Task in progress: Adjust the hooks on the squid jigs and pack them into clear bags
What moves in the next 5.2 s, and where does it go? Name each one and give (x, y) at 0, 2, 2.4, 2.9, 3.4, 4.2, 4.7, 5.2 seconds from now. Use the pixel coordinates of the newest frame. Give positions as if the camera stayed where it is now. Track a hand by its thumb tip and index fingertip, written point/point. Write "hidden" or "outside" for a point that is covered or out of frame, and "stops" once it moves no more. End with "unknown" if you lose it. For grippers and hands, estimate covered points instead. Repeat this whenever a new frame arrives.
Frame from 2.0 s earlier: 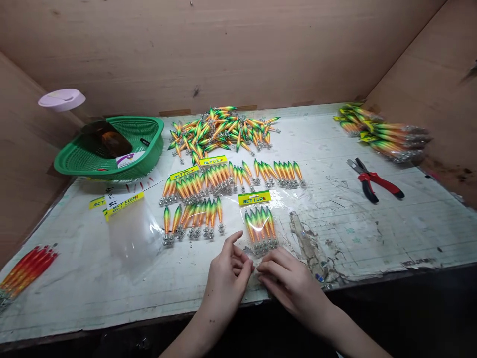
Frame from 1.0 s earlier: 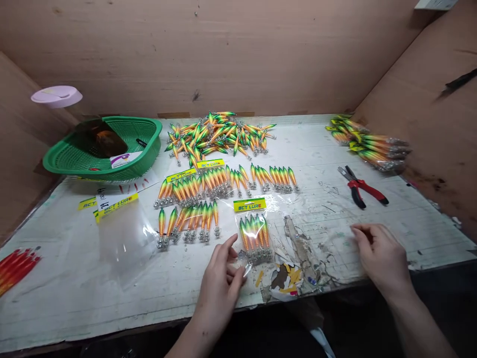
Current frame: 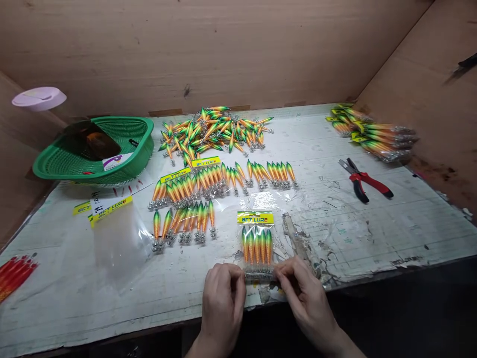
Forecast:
clear bag of squid jigs with yellow header: (257, 246) (330, 126) stops
clear bag of squid jigs with yellow header: (210, 176) (210, 176) (210, 176) (216, 175) (248, 233) stops
left hand: (236, 276)/(242, 283) (133, 239)/(121, 238) (170, 199)/(170, 184) (204, 178)/(206, 182) (237, 280)/(242, 283) (239, 280)/(240, 285) (240, 286)/(243, 289) (240, 282)/(246, 287)
right hand: (285, 273)/(282, 286) (297, 138)/(302, 135) (240, 206)/(235, 199) (221, 171)/(221, 169) (285, 278)/(266, 264) (247, 289)/(251, 301) (245, 285)/(250, 294) (385, 231)/(392, 246)

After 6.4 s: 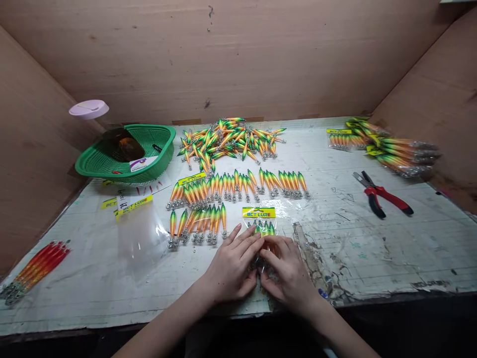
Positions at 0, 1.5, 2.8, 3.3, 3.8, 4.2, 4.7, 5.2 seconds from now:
clear bag of squid jigs with yellow header: (260, 235) (261, 246) (343, 137) stops
clear bag of squid jigs with yellow header: (196, 190) (196, 190) (196, 190) (196, 190) (194, 192) (246, 200) (273, 239) (272, 238)
left hand: (250, 270)/(267, 241) (246, 265)/(249, 274) unknown
right hand: (266, 265)/(255, 253) (284, 265)/(286, 282) (363, 135)/(365, 133) (253, 216)/(252, 215) (205, 196)/(208, 191) (270, 228)/(273, 235) (283, 283)/(280, 288) (265, 289)/(270, 297)

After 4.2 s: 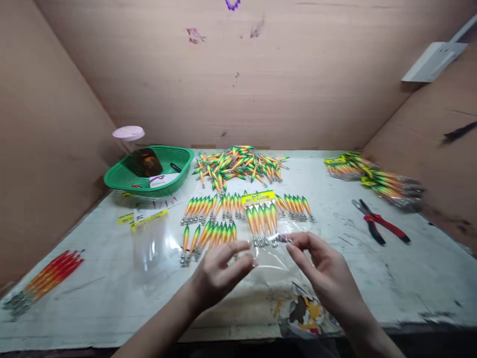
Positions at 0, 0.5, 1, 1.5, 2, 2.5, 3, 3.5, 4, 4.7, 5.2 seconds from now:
clear bag of squid jigs with yellow header: (262, 219) (284, 258) (283, 257) (284, 259) (281, 256) (279, 256) (279, 256) (279, 254) (279, 252) (278, 254) (279, 256)
left hand: (247, 261)/(252, 258) (276, 303)/(277, 305) (278, 308)/(278, 308) (274, 303)/(279, 297) (282, 316)/(292, 276) (281, 291)/(291, 263) (287, 292)/(294, 266) (288, 286)/(293, 267) (289, 285)/(293, 266) (289, 286)/(293, 268) (269, 302)/(286, 303)
right hand: (285, 245)/(287, 253) (296, 303)/(294, 309) (278, 312)/(283, 320) (365, 298)/(356, 286) (316, 311)/(307, 298) (298, 289)/(295, 282) (301, 289)/(297, 283) (301, 287)/(298, 284) (301, 286)/(300, 287) (298, 285)/(300, 285) (322, 317)/(301, 301)

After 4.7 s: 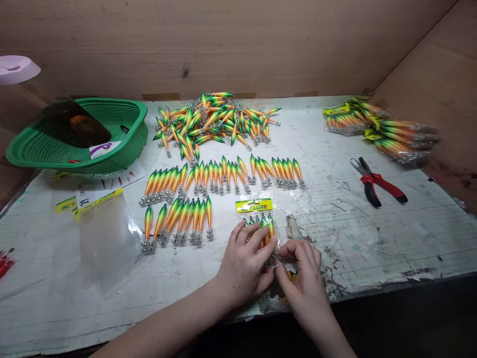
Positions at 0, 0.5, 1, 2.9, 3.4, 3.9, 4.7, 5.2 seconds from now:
clear bag of squid jigs with yellow header: (259, 231) (258, 234) (262, 242) (351, 110) stops
clear bag with yellow header: (109, 239) (109, 239) (109, 239) hidden (134, 232) (169, 200) (219, 186) (220, 197)
left hand: (270, 262)/(276, 243) (245, 286)/(264, 286) (244, 282)/(252, 295) unknown
right hand: (280, 260)/(282, 260) (304, 292)/(282, 279) (294, 287)/(286, 288) (313, 164)/(318, 160) (292, 231)/(293, 217) (229, 281)/(227, 239) (298, 188)/(300, 185) (306, 190)/(306, 186)

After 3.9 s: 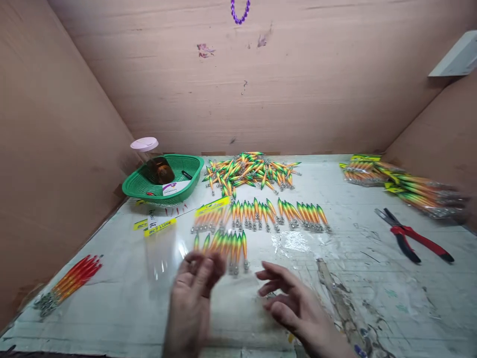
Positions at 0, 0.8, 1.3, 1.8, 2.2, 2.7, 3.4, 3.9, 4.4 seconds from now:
clear bag with yellow header: (211, 231) (255, 223) (254, 233) (258, 239) (255, 229) (257, 232) (247, 231) (258, 236) (257, 237)
green and orange squid jig: (323, 216) (324, 216) (327, 219) (285, 272) (272, 238) (255, 236) (244, 238) (250, 245) (252, 246)
green and orange squid jig: (317, 216) (317, 216) (317, 216) (317, 216) (317, 216) (317, 216) (317, 216) (322, 214) (285, 284)
left hand: (211, 260)/(197, 259) (261, 228)/(265, 230) (256, 229)/(261, 234) (259, 230)/(264, 234) (265, 234)/(268, 229) (263, 235)/(273, 235) (247, 228)/(255, 223) (253, 230)/(261, 226) (256, 232)/(262, 229)
right hand: (276, 301)/(267, 269) (325, 232)/(327, 230) (333, 234)/(333, 231) (308, 311)/(293, 307) (295, 271)/(280, 263) (281, 277)/(263, 258) (335, 239)/(330, 234) (327, 227)/(324, 227) (302, 317)/(289, 306)

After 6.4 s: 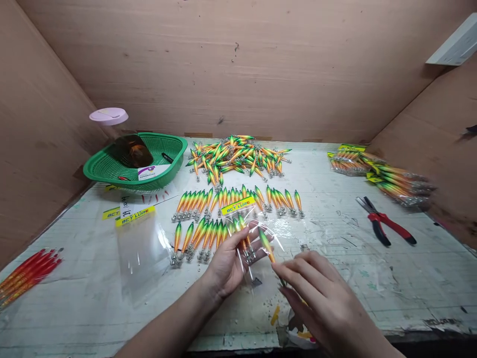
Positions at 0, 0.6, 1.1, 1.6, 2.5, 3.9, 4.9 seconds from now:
clear bag with yellow header: (247, 233) (249, 236) (247, 234) (247, 233) (256, 243) (253, 262) (248, 252)
green and orange squid jig: (238, 242) (242, 244) (240, 243) (240, 243) (247, 243) (243, 270) (240, 261)
green and orange squid jig: (246, 240) (250, 241) (247, 241) (247, 240) (253, 242) (251, 268) (248, 259)
green and orange squid jig: (268, 250) (258, 237) (255, 236) (254, 236) (260, 239) (257, 264) (254, 256)
green and orange squid jig: (298, 202) (298, 202) (304, 203) (294, 212) (264, 238) (268, 262) (262, 252)
green and orange squid jig: (290, 201) (290, 201) (290, 201) (290, 201) (290, 201) (294, 202) (324, 283)
left hand: (249, 228)/(257, 224) (253, 230)/(259, 226) (251, 229)/(259, 229) (252, 230)/(259, 229) (265, 237)/(270, 238) (260, 253)/(261, 249) (255, 245)/(257, 240)
right hand: (292, 285)/(275, 272) (309, 227)/(304, 221) (310, 216)/(307, 216) unknown

